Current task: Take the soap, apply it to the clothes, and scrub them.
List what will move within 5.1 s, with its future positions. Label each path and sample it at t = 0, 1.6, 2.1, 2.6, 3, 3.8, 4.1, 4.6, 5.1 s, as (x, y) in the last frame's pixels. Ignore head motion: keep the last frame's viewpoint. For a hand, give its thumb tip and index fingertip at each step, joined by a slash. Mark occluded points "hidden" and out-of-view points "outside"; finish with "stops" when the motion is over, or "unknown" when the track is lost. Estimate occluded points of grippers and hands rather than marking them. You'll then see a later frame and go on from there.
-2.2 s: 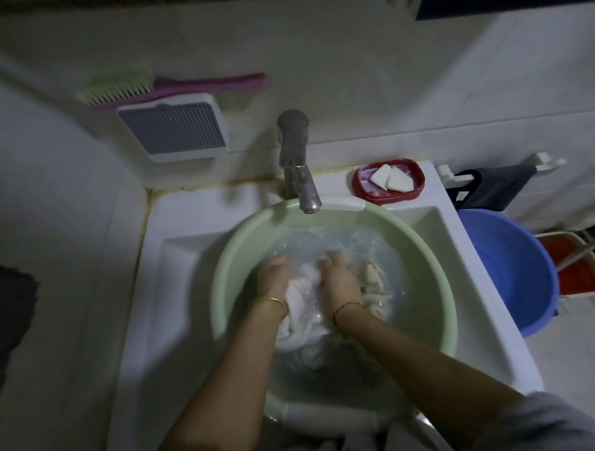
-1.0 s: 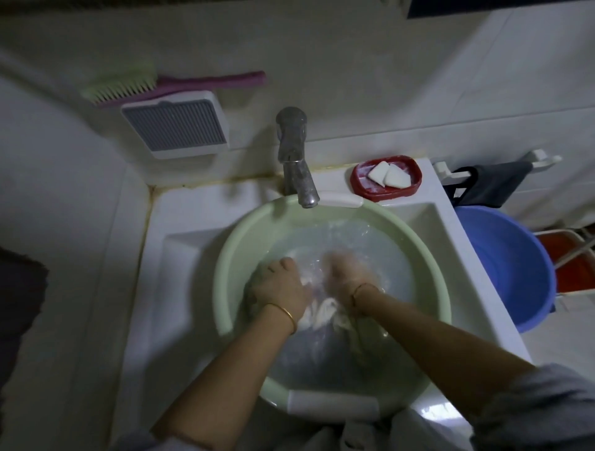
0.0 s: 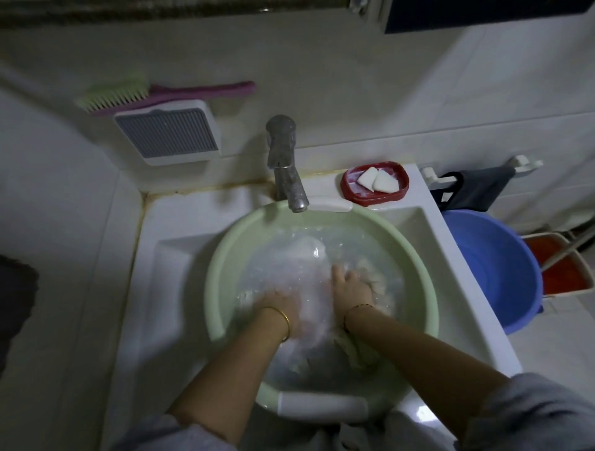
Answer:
bundle of wet white and patterned clothes: (316, 298) (306, 302) (311, 291) (313, 289) (313, 284) (332, 302) (349, 297) (346, 302) (338, 297)
left hand: (304, 326)/(291, 298) (337, 318)/(310, 297) (312, 263)/(342, 281) (316, 276)/(308, 280) (317, 306)/(309, 286) (321, 273)/(302, 266) (310, 324)/(301, 305) (341, 277)/(347, 255) (313, 289)/(306, 266)
right hand: (343, 288)/(330, 261) (354, 288)/(355, 274) (319, 284)/(330, 287) (347, 266)/(349, 266) (343, 318)/(344, 307) (348, 284)/(364, 270) (378, 277)/(378, 265) (342, 296)/(338, 265) (351, 287)/(367, 295)

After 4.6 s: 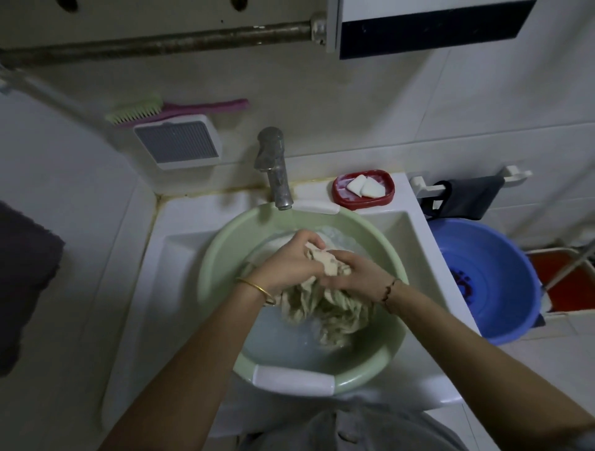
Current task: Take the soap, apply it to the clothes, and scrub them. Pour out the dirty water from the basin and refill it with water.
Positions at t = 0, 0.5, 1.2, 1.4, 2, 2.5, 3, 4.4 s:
bundle of wet white and patterned clothes: (324, 290) (321, 290) (307, 297) (294, 298) (322, 284) (299, 242) (324, 242) (320, 286)
left hand: (318, 267)/(324, 248) (300, 283)/(296, 262) (300, 313)/(300, 275) (305, 317)/(297, 288) (311, 301)/(283, 237) (346, 280)/(308, 266) (297, 225)/(289, 193) (308, 234)/(325, 211)
right hand: (319, 285)/(320, 259) (333, 280)/(345, 287) (327, 276)/(331, 260) (318, 289)/(314, 258) (318, 249)/(321, 233) (293, 196)/(268, 187) (382, 224)/(348, 208) (390, 281)/(401, 269)

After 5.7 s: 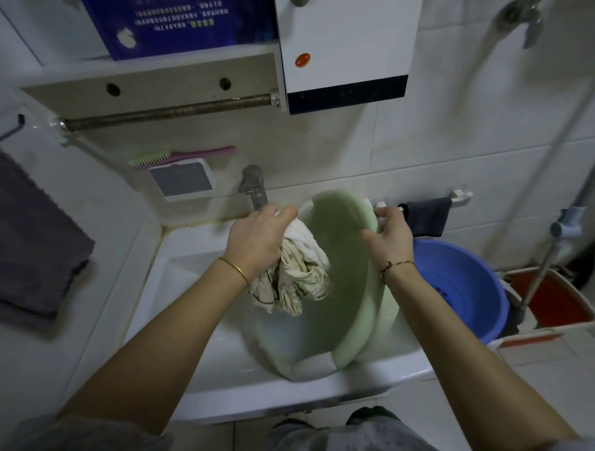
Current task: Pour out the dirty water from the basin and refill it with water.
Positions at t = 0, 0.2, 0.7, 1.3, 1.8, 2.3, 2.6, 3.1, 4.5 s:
light green plastic basin: (327, 286) (333, 284) (349, 274) (361, 269) (366, 269) (320, 281) (285, 295) (290, 295) (297, 301)
bundle of wet white and patterned clothes: (292, 270) (292, 271) (290, 269) (292, 269) (295, 267) (301, 267) (296, 303) (277, 317) (277, 317)
left hand: (278, 235)/(289, 214) (276, 235)/(287, 213) (266, 231)/(285, 209) (266, 229)/(286, 207) (272, 225)/(292, 204) (281, 228)/(297, 209) (285, 275)/(289, 258) (256, 205)/(259, 216) (234, 170)/(251, 186)
right hand: (366, 232)/(373, 213) (359, 225)/(367, 205) (334, 197)/(345, 184) (330, 202)/(334, 181) (338, 200)/(343, 178) (374, 216)/(379, 214) (362, 256)/(362, 254) (350, 257)/(343, 244) (324, 265)/(326, 247)

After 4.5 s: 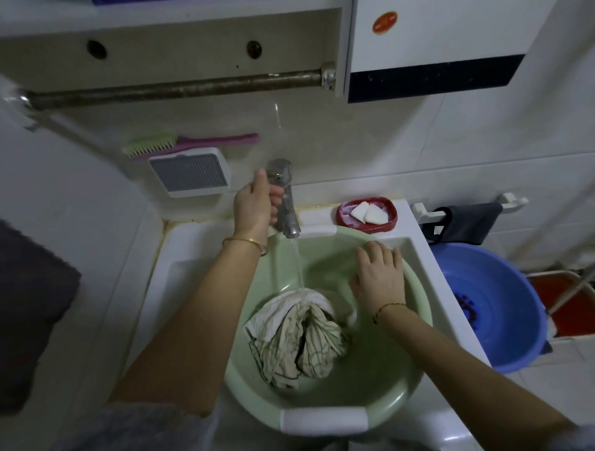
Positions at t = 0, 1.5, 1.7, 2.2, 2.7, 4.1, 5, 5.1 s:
bundle of wet white and patterned clothes: (297, 337) (326, 363) (324, 362) (328, 364) (327, 360) stops
left hand: (259, 169)/(280, 191) (318, 330)/(309, 333) (319, 327)/(299, 336) (320, 332)/(302, 342) (317, 339)/(308, 330) stops
right hand: (360, 285)/(362, 263) (321, 329)/(334, 329) (321, 325)/(334, 330) (326, 330)/(334, 324) (320, 333)/(327, 331) stops

